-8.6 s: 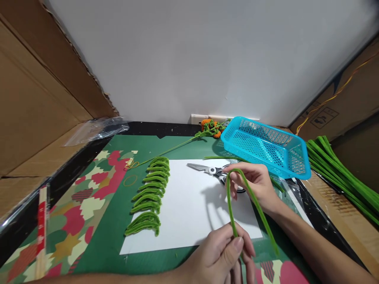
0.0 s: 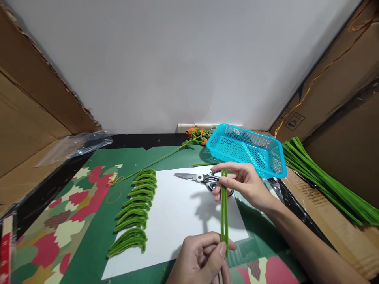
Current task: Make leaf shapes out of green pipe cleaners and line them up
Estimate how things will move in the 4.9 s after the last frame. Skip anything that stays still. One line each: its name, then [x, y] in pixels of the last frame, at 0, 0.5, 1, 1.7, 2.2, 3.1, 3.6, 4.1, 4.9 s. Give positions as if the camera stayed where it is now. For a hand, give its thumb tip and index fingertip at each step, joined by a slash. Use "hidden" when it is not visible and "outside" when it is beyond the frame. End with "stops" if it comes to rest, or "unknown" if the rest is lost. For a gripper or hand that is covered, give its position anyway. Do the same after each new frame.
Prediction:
green pipe cleaner: [224, 211] [224, 216] [225, 214] [222, 221] [224, 220] [217, 220] [218, 221] [226, 221] [227, 228]
left hand: [228, 240]/[234, 254] [236, 246]/[235, 270] [237, 241]/[237, 265] [236, 238]/[227, 259] [234, 238]/[224, 256] unknown
right hand: [220, 178]/[212, 171] [217, 179]/[209, 177] [217, 177]/[210, 177] [210, 190]/[200, 182] [213, 183]/[207, 183] [204, 187]/[203, 187] [208, 186]/[208, 189] [212, 182]/[212, 184] [210, 196]/[209, 194]

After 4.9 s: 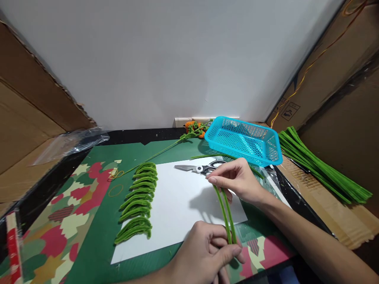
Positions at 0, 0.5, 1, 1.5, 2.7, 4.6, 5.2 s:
green pipe cleaner: [226, 212] [226, 214] [237, 220] [235, 219] [231, 212] [222, 210] [224, 208]
left hand: [247, 245]/[242, 260] [250, 248]/[247, 263] [252, 255]/[241, 267] [252, 264]/[248, 274] [248, 258]/[245, 278] unknown
right hand: [209, 183]/[208, 182] [213, 180]/[206, 181] [241, 179]/[231, 181] [235, 184]/[222, 182] [225, 176]/[224, 175] [214, 170]/[208, 178] [218, 174]/[211, 177]

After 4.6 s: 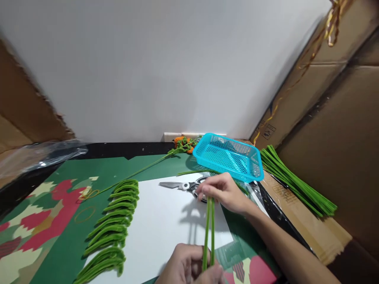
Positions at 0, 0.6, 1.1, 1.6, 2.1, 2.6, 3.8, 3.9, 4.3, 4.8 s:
black and white scissors: [189, 186] [189, 186] [189, 186] [189, 186] [197, 183] [213, 193] [212, 214] [213, 215] [216, 219] [213, 221]
green pipe cleaner: [210, 233] [212, 230] [200, 222] [203, 257] [177, 225] [152, 179] [176, 188] [171, 193] [165, 189] [163, 203]
right hand: [203, 189]/[197, 196] [207, 192]/[200, 196] [204, 184]/[197, 183] [204, 190]/[195, 175] [207, 189]/[199, 170] [230, 234]/[203, 197] [247, 238]/[199, 233] [248, 240]/[200, 236] [255, 247]/[202, 241] [256, 260]/[201, 239]

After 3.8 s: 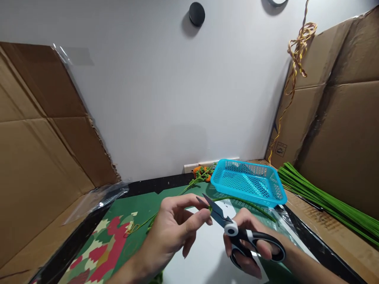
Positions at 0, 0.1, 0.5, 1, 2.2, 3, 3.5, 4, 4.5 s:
black and white scissors: [236, 233] [237, 234] [240, 238] [238, 240] [234, 244] [236, 251] [233, 243] [236, 244] [237, 249]
green pipe cleaner: [204, 211] [202, 216] [198, 212] [197, 224] [197, 224] [199, 230] [197, 224] [198, 226] [198, 228]
left hand: [213, 211]/[210, 216] [215, 217]/[211, 221] [205, 213]/[211, 214] [218, 223]/[215, 247] [220, 227]/[227, 228] [221, 240]/[226, 240] [220, 229]/[226, 232] [221, 234]/[225, 236] [223, 235]/[221, 249]
right hand: [270, 255]/[230, 256] [272, 258]/[231, 259] [279, 264]/[233, 265] [281, 276]/[232, 263] outside/[233, 273] [268, 269]/[233, 276] [270, 278]/[233, 266] outside/[238, 267] outside/[240, 274]

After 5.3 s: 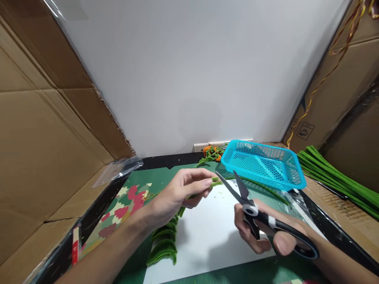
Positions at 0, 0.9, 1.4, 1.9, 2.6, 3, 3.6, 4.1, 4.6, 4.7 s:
black and white scissors: [254, 212] [231, 194] [230, 197] [230, 200] [220, 207] stops
green pipe cleaner: [206, 185] [236, 246] outside [255, 246] [227, 252] [229, 228] [234, 223] [229, 207] [225, 216] [226, 213]
short green pipe cleaner piece: hidden [242, 225] [217, 274] stops
left hand: [217, 181]/[218, 187] [241, 226]/[243, 236] outside [254, 247]/[262, 260] [233, 241]/[249, 252] [229, 239]/[237, 268] [223, 226]/[231, 244] [225, 225]/[233, 231] [222, 222]/[232, 221] [222, 222]/[229, 218]
right hand: [289, 263]/[249, 235] [248, 203]/[228, 189] [246, 199]/[228, 190] [244, 198]/[238, 200] [230, 221]/[236, 225] [239, 201]/[239, 201] [228, 223]/[220, 210] [227, 208]/[222, 196] [237, 210]/[215, 203] [236, 210]/[215, 201]

